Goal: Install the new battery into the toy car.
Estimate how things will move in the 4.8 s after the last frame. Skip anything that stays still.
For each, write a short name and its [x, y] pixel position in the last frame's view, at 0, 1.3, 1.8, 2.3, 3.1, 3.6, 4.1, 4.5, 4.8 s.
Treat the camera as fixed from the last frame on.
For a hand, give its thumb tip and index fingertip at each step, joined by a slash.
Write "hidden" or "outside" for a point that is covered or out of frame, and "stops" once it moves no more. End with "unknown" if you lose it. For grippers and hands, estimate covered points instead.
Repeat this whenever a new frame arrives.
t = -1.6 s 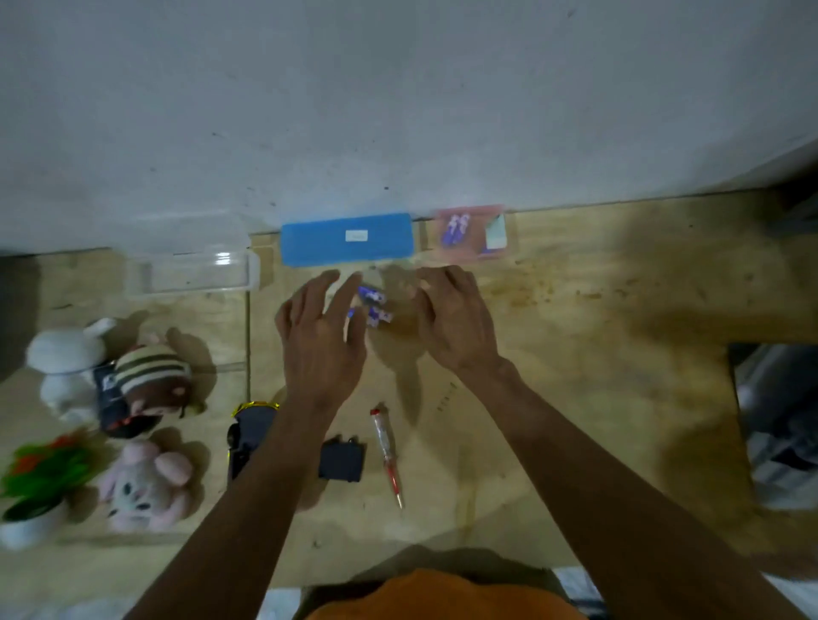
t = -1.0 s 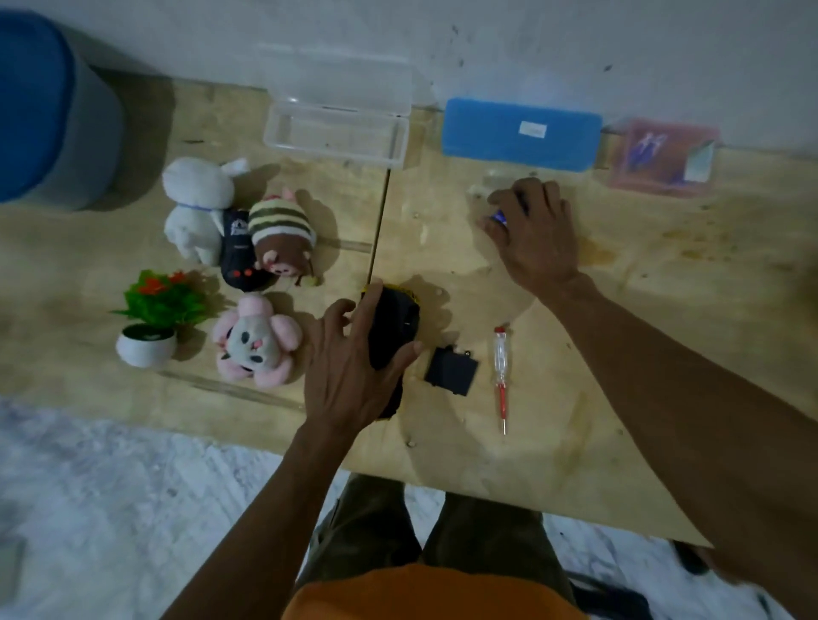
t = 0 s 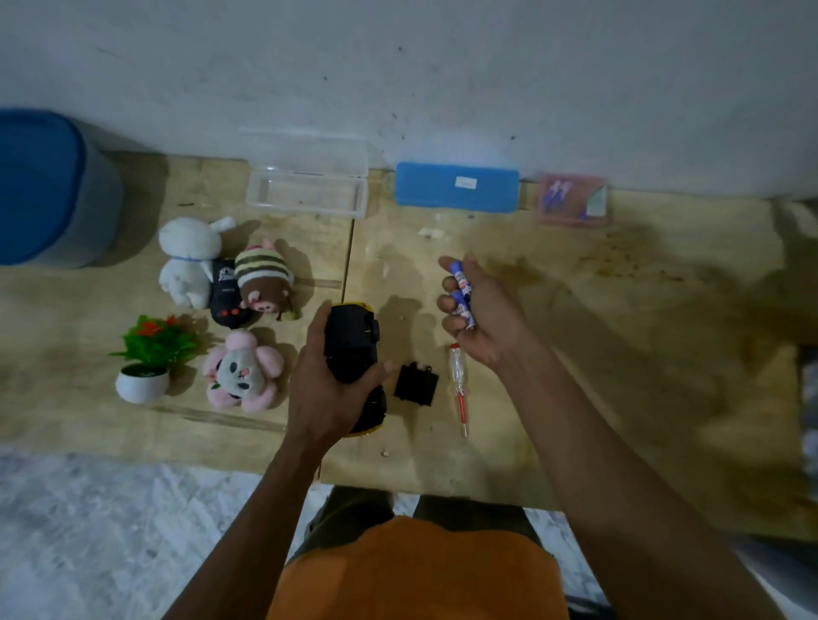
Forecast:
gold toy car with black underside: [354, 367] [261, 433] [252, 441] [261, 450] [262, 458] [254, 449] [254, 439] [251, 433] [251, 431]
blue and white battery: hidden [280, 411] [247, 419] [251, 431] [260, 434] [252, 427] [251, 419] [248, 412] [248, 410]
blue and white battery: hidden hidden hidden hidden [349, 441] [305, 439] [293, 419] [279, 413] [272, 414]
blue and white battery: hidden hidden hidden hidden [366, 444] [332, 445] [338, 439] [320, 436] [318, 437]
left hand: [391, 362]/[327, 301] [291, 481]/[240, 342] [286, 491]/[231, 345] [290, 504]/[241, 358] [293, 504]/[245, 368] [282, 498]/[234, 360] [284, 490]/[232, 350] [278, 484]/[231, 345] [279, 483]/[230, 342]
right hand: [464, 255]/[436, 262] [273, 414]/[301, 395] [260, 412]/[277, 415] [258, 422]/[301, 433] [320, 459]/[342, 419] [292, 454]/[310, 423] [300, 426]/[300, 415] [283, 427]/[284, 411] [280, 422]/[277, 409]

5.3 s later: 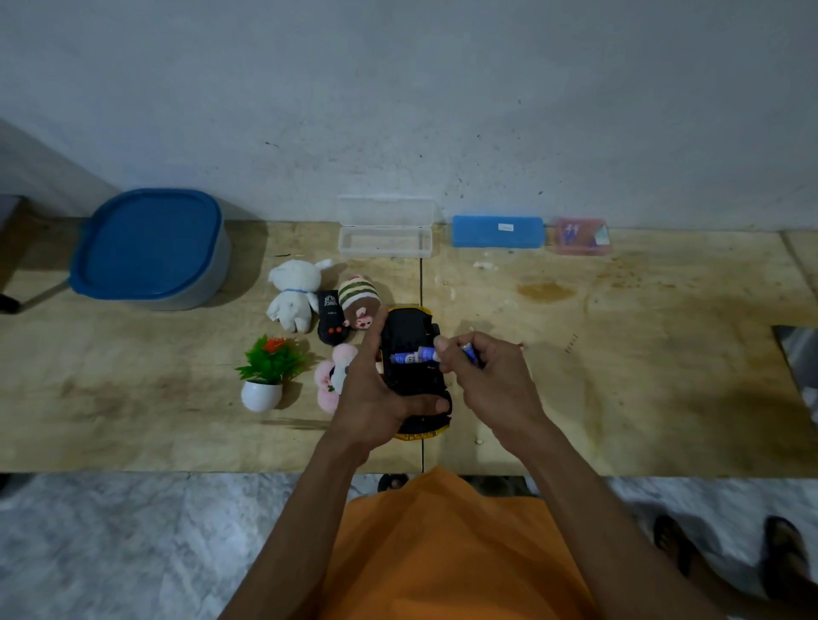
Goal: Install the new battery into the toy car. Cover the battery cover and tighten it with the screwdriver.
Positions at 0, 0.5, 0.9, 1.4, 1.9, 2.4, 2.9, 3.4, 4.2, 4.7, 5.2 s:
gold toy car with black underside: [414, 372] [414, 369] [422, 371] [422, 373] [411, 378] [414, 383] [411, 384] [413, 380] [415, 379] [434, 377] [446, 351]
blue and white battery: [408, 358] [405, 354] [405, 354] [405, 354] [408, 361] [410, 366] [408, 366] [410, 364] [412, 364] [432, 363] [443, 340]
blue and white battery: [431, 354] [440, 344] [404, 353] [406, 366] [410, 372] [410, 379] [409, 379] [410, 376] [410, 379] [430, 375] [445, 350]
blue and white battery: [470, 353] [464, 350] [435, 353] [440, 359] [453, 346] [440, 373] [463, 358] [419, 386] [411, 392] [434, 387] [446, 360]
left hand: [442, 412]/[392, 310] [438, 409]/[394, 309] [443, 416]/[404, 307] [443, 418]/[405, 306] [433, 423]/[398, 315] [434, 428]/[396, 318] [429, 430]/[395, 320] [433, 427]/[390, 319] [427, 432]/[396, 321] [445, 419]/[424, 323] [464, 377]/[442, 311]
right hand: [441, 339]/[439, 356] [424, 348]/[430, 340] [404, 359]/[396, 340] [403, 366]/[407, 358] [430, 342]/[422, 326] [444, 352]/[454, 348] [454, 356]/[447, 342] [423, 378]/[438, 371] [417, 378]/[431, 366] [441, 371]/[451, 365] [495, 365]/[505, 358]

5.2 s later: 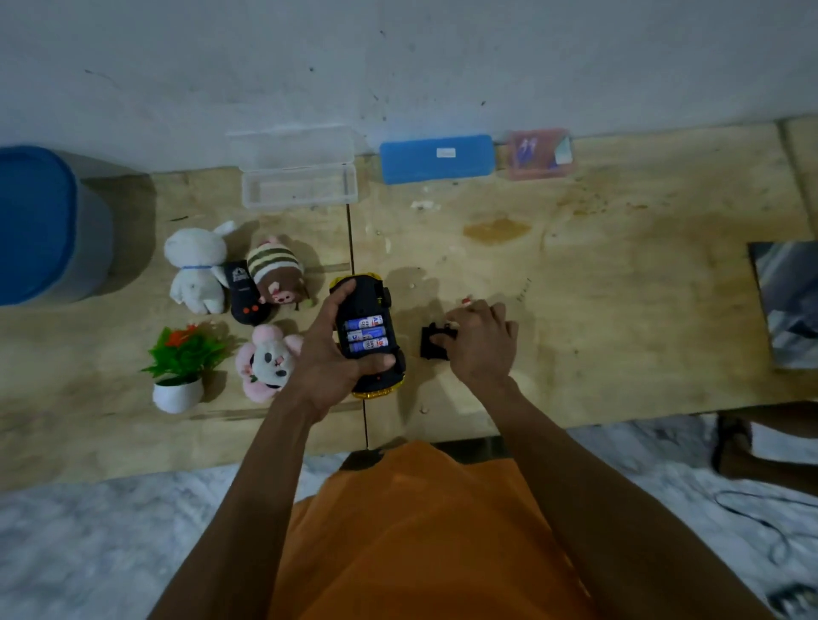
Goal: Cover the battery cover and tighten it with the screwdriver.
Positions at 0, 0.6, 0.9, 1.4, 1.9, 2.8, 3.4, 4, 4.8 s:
gold toy car with black underside: [368, 335] [373, 324] [358, 336] [346, 383] [337, 407] [338, 391] [394, 355] [396, 339] [348, 380]
blue and white battery: [369, 345] [373, 333] [359, 347] [347, 400] hidden hidden hidden hidden hidden
black battery cover: [436, 341] [432, 346] [437, 307] [343, 377] [334, 407] [331, 384] [393, 347] [395, 333] [346, 373]
red and clear screwdriver: [467, 304] [467, 304] hidden hidden hidden hidden [471, 315] [468, 281] [410, 291]
left hand: [391, 363]/[361, 286] [396, 350]/[363, 278] [387, 376]/[351, 287] [377, 437]/[336, 321] [371, 463]/[326, 340] [364, 423]/[328, 327] [408, 354]/[379, 296] [409, 341]/[381, 283] [362, 381]/[325, 306]
right hand: [437, 331]/[449, 319] [450, 331]/[446, 332] [449, 294]/[452, 296] [356, 353]/[360, 345] [342, 382]/[346, 375] [355, 384]/[352, 352] [477, 308]/[482, 306] [473, 269]/[470, 274] [383, 315]/[430, 248]

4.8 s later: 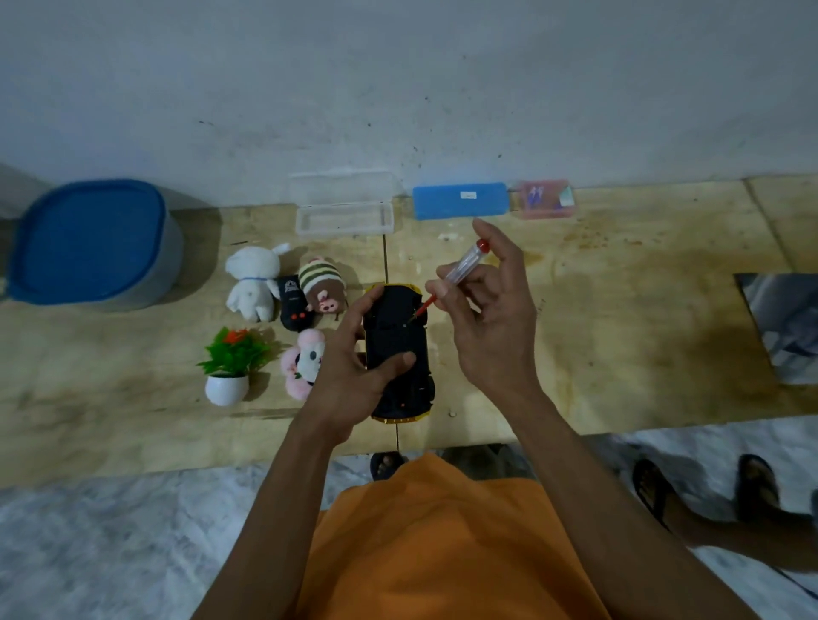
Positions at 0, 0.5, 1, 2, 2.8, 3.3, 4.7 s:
red and clear screwdriver: [451, 279] [446, 287] [438, 290] [433, 291] [419, 297] [431, 298] [511, 294]
left hand: [410, 354]/[381, 289] [404, 365]/[374, 296] [404, 364]/[374, 295] [402, 365]/[373, 299] [402, 371]/[374, 305] [399, 368]/[369, 303] [402, 331]/[379, 288]
right hand: [439, 280]/[477, 227] [433, 291]/[471, 238] [423, 294]/[455, 238] [414, 296]/[445, 243] [408, 299]/[425, 250] [416, 302]/[444, 262] [519, 282]/[551, 248]

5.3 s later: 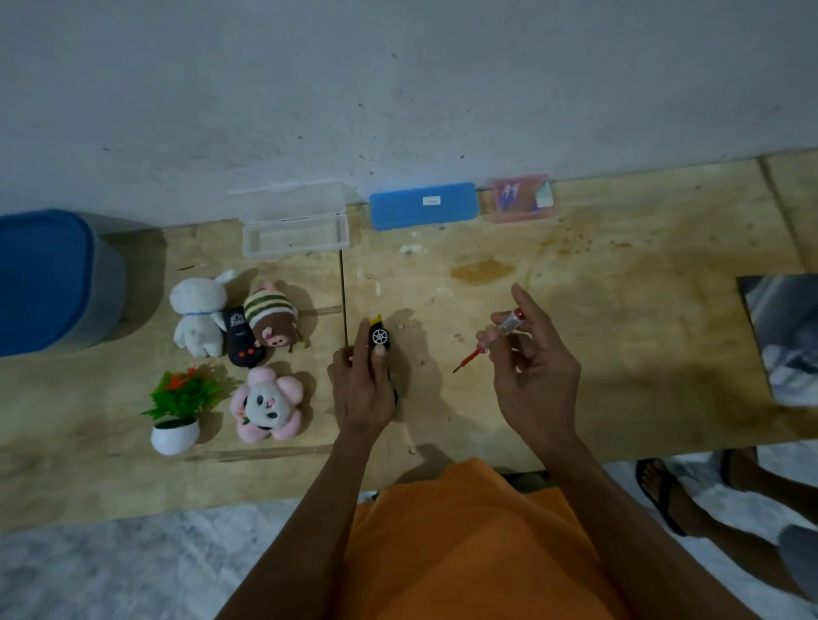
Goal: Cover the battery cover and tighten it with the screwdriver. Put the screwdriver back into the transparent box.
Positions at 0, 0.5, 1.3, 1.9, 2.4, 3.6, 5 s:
gold toy car with black underside: [381, 358] [394, 362] [399, 371] [387, 376] stops
red and clear screwdriver: [492, 336] [495, 342] [484, 380] [401, 295] [279, 231] [292, 235] hidden
left hand: [381, 346]/[365, 320] [412, 349]/[380, 319] [406, 357]/[385, 333] [340, 338]/[330, 326] [249, 266]/[218, 245] [275, 242]/[236, 227] [268, 234]/[256, 216]
right hand: [495, 331]/[520, 289] [497, 332]/[521, 290] [487, 365]/[512, 327] [394, 308]/[399, 283] [299, 235]/[295, 229] [304, 206]/[307, 182] [304, 240]/[310, 211]

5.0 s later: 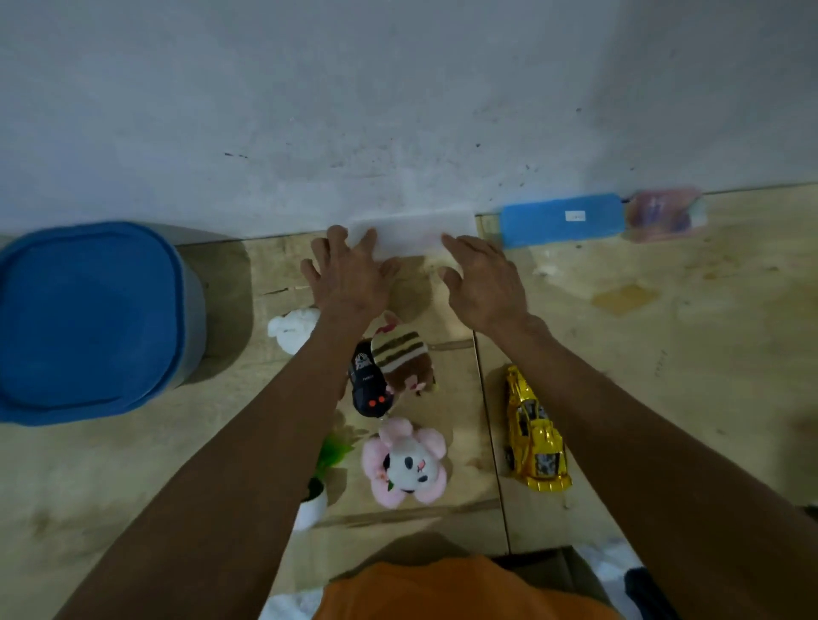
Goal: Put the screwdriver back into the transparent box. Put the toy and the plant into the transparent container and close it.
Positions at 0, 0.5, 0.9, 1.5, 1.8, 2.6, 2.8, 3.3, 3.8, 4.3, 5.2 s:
blue container lid: [83, 321] [83, 321] [83, 321] [83, 321] [90, 322] [110, 316] [111, 316] [106, 317] [97, 314] [45, 321] [147, 500]
left hand: [395, 257]/[370, 232] [313, 411]/[289, 377] [174, 596]/[147, 559] [4, 414]/outside [27, 358]/outside [45, 347]/outside [43, 346]/outside [34, 353]/outside [25, 346]/outside outside [121, 552]/[37, 509]
right hand: [443, 266]/[447, 230] [400, 384]/[406, 345] [278, 542]/[279, 496] [118, 390]/[143, 350] [121, 350]/[153, 312] [159, 318]/[187, 309] [155, 316]/[184, 310] [145, 323]/[181, 312] [134, 330]/[183, 313] [71, 354]/[144, 303] [159, 531]/[230, 470]

